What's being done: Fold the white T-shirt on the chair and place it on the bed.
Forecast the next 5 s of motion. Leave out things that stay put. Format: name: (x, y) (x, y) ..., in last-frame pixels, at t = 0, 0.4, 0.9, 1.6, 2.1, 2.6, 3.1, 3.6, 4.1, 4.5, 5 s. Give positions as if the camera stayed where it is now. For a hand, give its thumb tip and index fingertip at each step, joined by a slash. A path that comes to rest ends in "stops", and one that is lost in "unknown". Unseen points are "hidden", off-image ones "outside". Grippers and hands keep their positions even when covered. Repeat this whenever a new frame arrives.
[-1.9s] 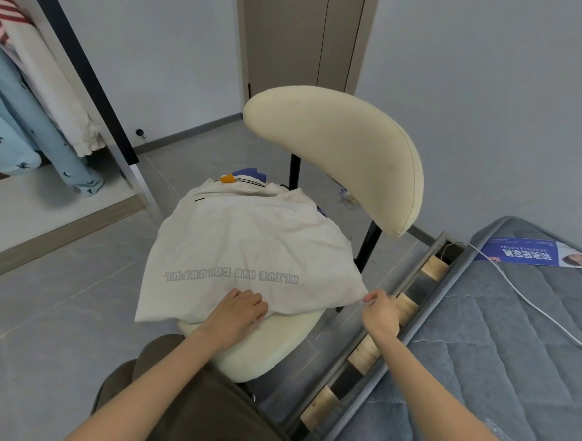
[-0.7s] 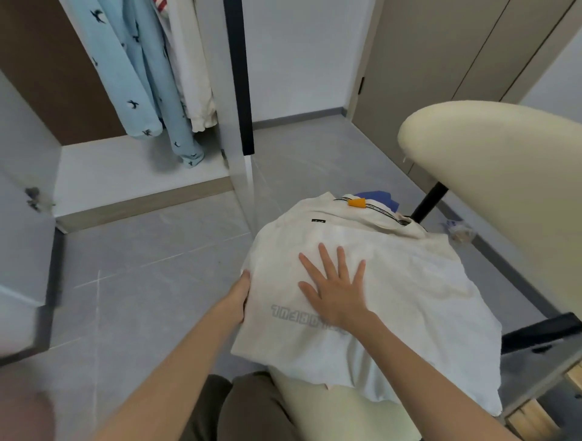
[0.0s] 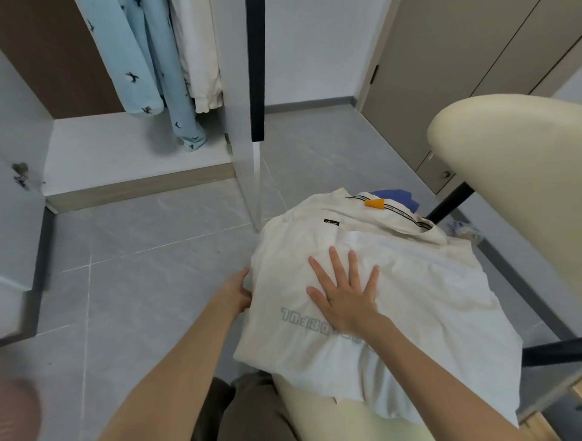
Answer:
white T-shirt: (382, 300) (383, 299) (373, 303) (378, 308) (394, 315) (386, 309) (377, 305) (400, 318) (385, 309) (402, 323) (387, 313)
left hand: (257, 266)/(254, 280) (270, 272)/(276, 274) (216, 240)/(226, 237) (229, 201)/(230, 188) (313, 256)/(326, 241) (295, 292)/(281, 263) (300, 309)/(285, 279) (370, 302)/(368, 270) (456, 353)/(460, 324) (490, 300)/(473, 326) (452, 319)/(443, 329)
right hand: (309, 289)/(312, 255) (306, 287)/(312, 256) (307, 285)/(315, 255) (330, 280)/(326, 256) (409, 300)/(398, 281) (325, 241)/(326, 250) (359, 228)/(360, 228) (473, 292)/(477, 279) (515, 370)/(508, 369) (472, 391)/(447, 356) (535, 384)/(524, 368)

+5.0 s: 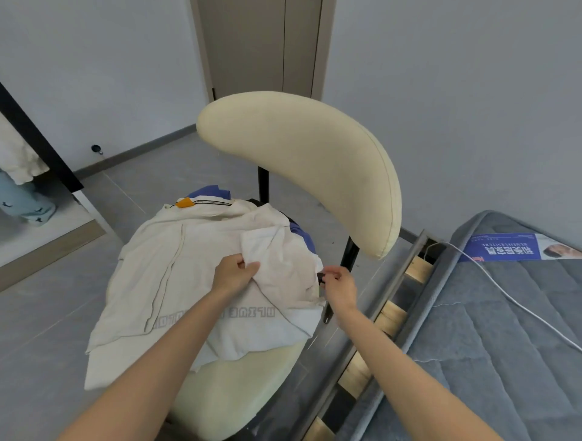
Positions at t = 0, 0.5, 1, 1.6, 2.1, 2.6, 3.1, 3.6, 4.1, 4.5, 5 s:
white T-shirt: (209, 282) (210, 284) (210, 283) (207, 287) (211, 279) (207, 282) (205, 285) (206, 284) (205, 284) (206, 287) (160, 279)
left hand: (256, 263)/(250, 273) (254, 260)/(254, 265) (249, 250)/(253, 254) (227, 236)/(239, 239) (274, 220)/(284, 225) (225, 224)/(248, 227) (244, 240)/(244, 250) (230, 231)/(231, 231) (222, 251)/(214, 240) (203, 251)/(212, 241) (82, 274)/(109, 274)
right hand: (329, 280)/(321, 273) (328, 249)/(327, 249) (314, 205)/(310, 200) (336, 196)/(330, 192) (346, 161)/(341, 166) (271, 211)/(268, 217) (291, 283)/(287, 253) (266, 286)/(266, 286) (280, 285)/(298, 281) (267, 272)/(271, 255) (122, 300)/(122, 270)

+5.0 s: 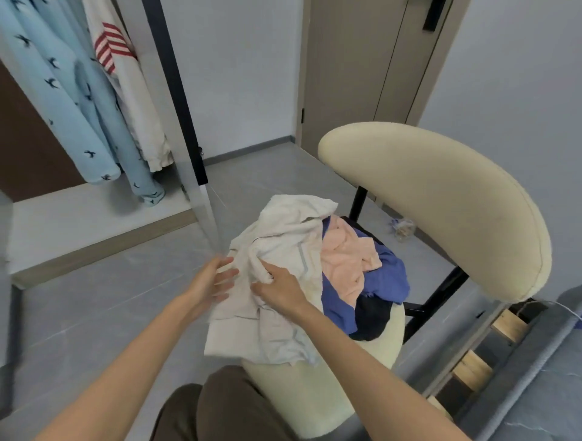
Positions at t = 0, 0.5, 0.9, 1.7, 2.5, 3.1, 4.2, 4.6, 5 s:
white T-shirt: (277, 273) (268, 279) (254, 284) (250, 283) (249, 220) (297, 302) (310, 275) stops
left hand: (221, 255)/(236, 259) (250, 266)/(249, 271) (223, 268)/(226, 266) (228, 265)/(228, 272) (205, 215)/(182, 165) (254, 245)/(262, 258) (277, 267)/(268, 268) (254, 262)/(256, 261) (267, 264)/(271, 270)
right hand: (253, 284)/(252, 259) (241, 338)/(241, 298) (288, 275)/(281, 267) (278, 260)/(272, 259) (299, 169)/(296, 175) (334, 238)/(335, 231) (305, 274)/(283, 268) (277, 274)/(286, 271) (281, 260)/(282, 262)

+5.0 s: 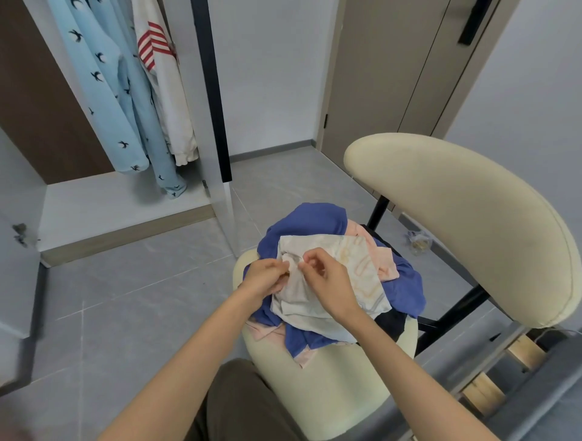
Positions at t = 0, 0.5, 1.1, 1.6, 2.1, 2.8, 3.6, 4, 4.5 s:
left hand: (285, 265)/(289, 271) (292, 258)/(289, 270) (274, 263)/(279, 271) (291, 266)/(278, 272) (278, 263)/(275, 281) (275, 286)/(266, 301) (297, 265)/(281, 254) (305, 271)/(279, 246) (305, 273)/(284, 267)
right hand: (301, 262)/(301, 264) (298, 291)/(293, 292) (361, 310)/(347, 284) (361, 301)/(362, 310) (355, 295)/(375, 290) (360, 314)/(378, 320) (324, 283)/(328, 258) (344, 282)/(354, 261) (352, 289)/(373, 281)

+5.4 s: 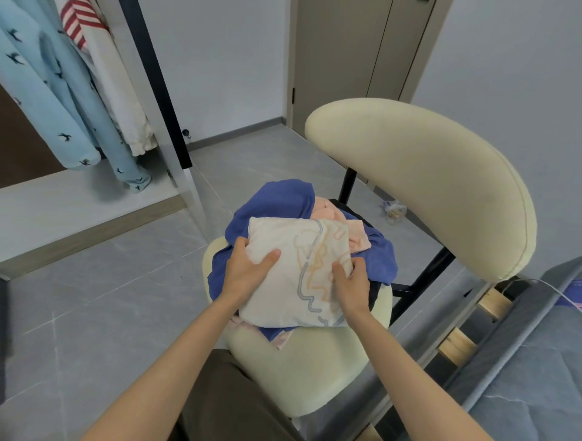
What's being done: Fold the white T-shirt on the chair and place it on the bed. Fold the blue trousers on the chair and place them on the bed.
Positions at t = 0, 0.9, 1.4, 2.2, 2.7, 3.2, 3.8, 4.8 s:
white T-shirt: (296, 271) (326, 293) (385, 323) outside outside outside (556, 439) (556, 439)
blue trousers: (275, 202) (275, 202) (275, 202) (275, 202) (275, 202) (275, 202) (275, 202) (263, 257)
left hand: (278, 248)/(255, 246) (308, 265)/(314, 269) (368, 279)/(354, 270) outside/(545, 423) outside outside (505, 432)/(534, 408) (215, 295)/(218, 269)
right hand: (337, 261)/(343, 266) (367, 278)/(348, 278) (451, 319)/(421, 310) outside outside outside outside/(575, 428) (294, 292)/(301, 292)

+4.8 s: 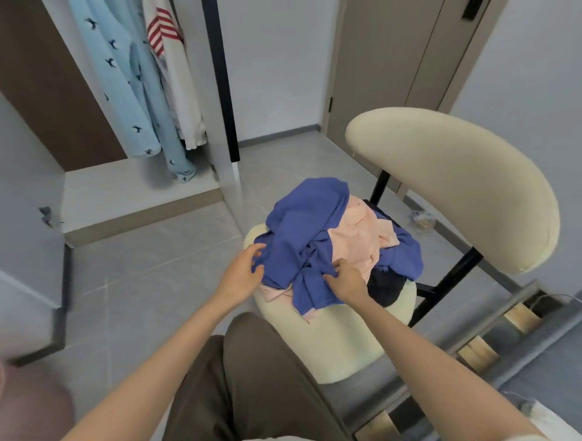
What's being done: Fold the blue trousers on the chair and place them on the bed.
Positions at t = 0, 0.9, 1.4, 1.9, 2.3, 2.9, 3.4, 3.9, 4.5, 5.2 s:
blue trousers: (300, 241) (326, 255) (317, 260) (350, 232) (328, 285) (333, 267) (314, 297) (326, 274) (313, 290) (310, 266)
left hand: (259, 265)/(263, 244) (291, 243)/(299, 246) (323, 241)/(314, 217) (304, 261)/(328, 250) (308, 236)/(322, 235) (272, 252)/(284, 254) (299, 234)/(321, 242) (297, 229)/(282, 244) (291, 191)/(295, 202) (287, 212)/(287, 147)
right hand: (326, 274)/(332, 276) (380, 249)/(380, 234) (349, 240)/(340, 231) (392, 193)/(385, 192) (330, 261)/(325, 237) (395, 211)/(388, 220) (316, 246)/(310, 250) (381, 211)/(367, 216) (308, 258)/(308, 247) (299, 139)/(282, 147)

